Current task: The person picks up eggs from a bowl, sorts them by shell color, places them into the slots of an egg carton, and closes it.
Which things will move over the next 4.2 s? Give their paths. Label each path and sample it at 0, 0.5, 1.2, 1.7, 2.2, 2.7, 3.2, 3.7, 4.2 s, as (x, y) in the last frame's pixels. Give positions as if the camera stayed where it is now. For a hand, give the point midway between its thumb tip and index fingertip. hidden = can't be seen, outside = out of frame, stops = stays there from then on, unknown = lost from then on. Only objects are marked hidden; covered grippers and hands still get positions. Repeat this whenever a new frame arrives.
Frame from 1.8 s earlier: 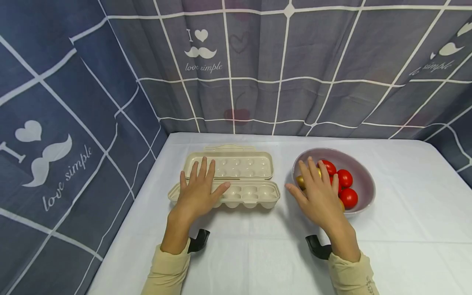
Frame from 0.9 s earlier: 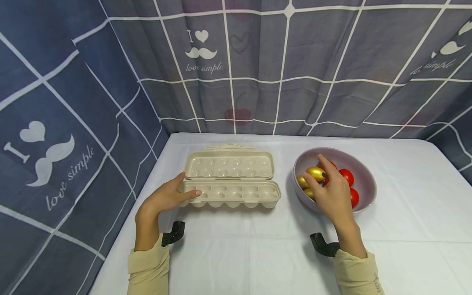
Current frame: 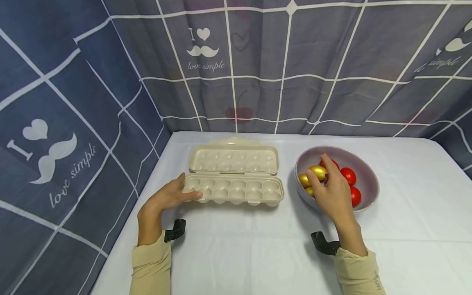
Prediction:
beige plastic egg carton: (234, 174) (237, 169) (238, 165) stops
right hand: (315, 163) (316, 164) (309, 169) (306, 174) (306, 177) (306, 175) (307, 178) (306, 182) (306, 183)

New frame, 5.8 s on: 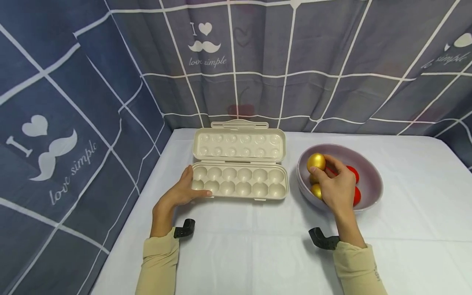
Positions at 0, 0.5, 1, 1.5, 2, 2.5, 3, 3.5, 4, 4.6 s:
golden egg: (316, 163) (294, 164) (279, 172) (269, 175) (254, 175) (239, 171) (231, 170) stops
right hand: (317, 161) (295, 165) (279, 173) (270, 177) (253, 176) (237, 174) (229, 172) stops

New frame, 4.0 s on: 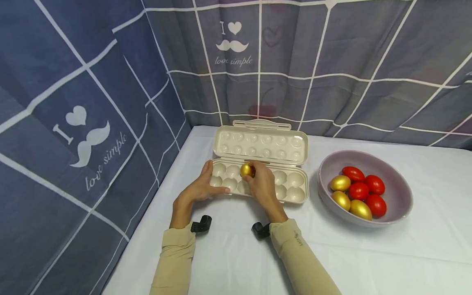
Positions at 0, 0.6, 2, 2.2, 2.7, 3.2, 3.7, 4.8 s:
right hand: (244, 171) (245, 171) (257, 166) (262, 165) (277, 162) (293, 156) (325, 154) (342, 164)

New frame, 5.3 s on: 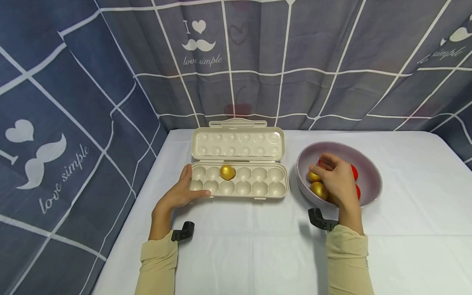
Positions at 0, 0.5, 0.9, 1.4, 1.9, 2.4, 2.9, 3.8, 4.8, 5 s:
golden egg: (314, 175) (309, 173) (308, 173) (307, 173) (307, 175) (310, 171) (317, 166) (319, 158) (296, 154) (290, 154)
right hand: (316, 160) (312, 167) (309, 166) (307, 170) (306, 173) (310, 170) (319, 164) (318, 156) (296, 153) (290, 154)

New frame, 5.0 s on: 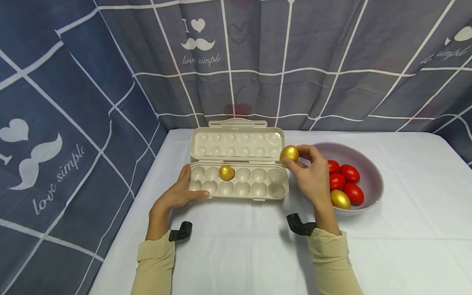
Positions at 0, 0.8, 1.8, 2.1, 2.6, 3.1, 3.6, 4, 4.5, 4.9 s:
golden egg: (290, 155) (262, 160) (256, 163) (250, 165) (246, 170) (243, 172) stops
right hand: (290, 155) (261, 160) (255, 162) (249, 166) (244, 171) (240, 173) (240, 173) (240, 172) (245, 170) (262, 164)

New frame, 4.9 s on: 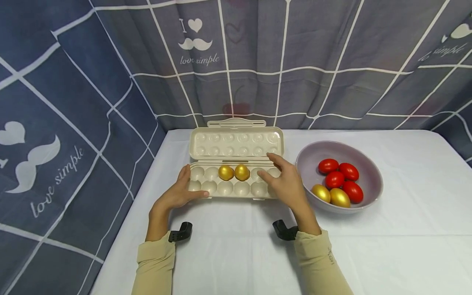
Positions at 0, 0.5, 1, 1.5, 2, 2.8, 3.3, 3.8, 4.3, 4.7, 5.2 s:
golden egg: (321, 193) (321, 193) (321, 193) (321, 193) (321, 193) (317, 192) (311, 184) (315, 175) (322, 163) (311, 157) (284, 163)
right hand: (261, 164) (277, 160) (295, 161) (301, 161) (306, 166) (312, 178) (307, 185) (312, 175) (323, 160) (310, 156) (282, 164)

